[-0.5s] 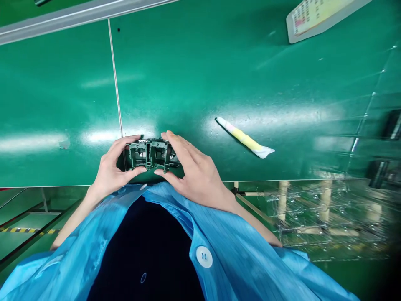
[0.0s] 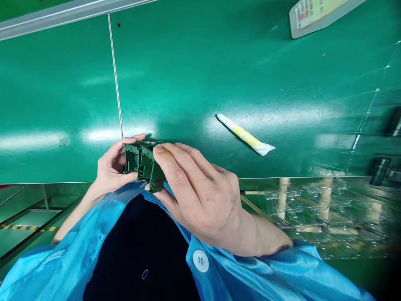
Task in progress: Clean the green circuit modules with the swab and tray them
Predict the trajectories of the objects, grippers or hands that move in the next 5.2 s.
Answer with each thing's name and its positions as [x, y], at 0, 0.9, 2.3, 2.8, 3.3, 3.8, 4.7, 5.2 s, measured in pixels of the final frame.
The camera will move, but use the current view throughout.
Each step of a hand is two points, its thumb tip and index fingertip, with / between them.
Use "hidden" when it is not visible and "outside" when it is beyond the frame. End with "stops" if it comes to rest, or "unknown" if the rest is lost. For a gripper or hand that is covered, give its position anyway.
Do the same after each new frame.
green circuit module: [133, 159] [143, 159] [134, 154] [125, 145] [125, 137] [124, 124] hidden hidden
green circuit module: [150, 165] [175, 156] [161, 157] [182, 148] [199, 135] [183, 114] [217, 143] hidden
left hand: [146, 172]/[138, 140] [149, 176]/[143, 133] [143, 171]/[130, 138] [111, 152]/[96, 149] unknown
right hand: [154, 177]/[149, 150] [162, 180]/[167, 135] [156, 173]/[156, 138] [180, 172]/[169, 182] [188, 157]/[203, 141] [208, 88]/[179, 105] [214, 153]/[224, 126] unknown

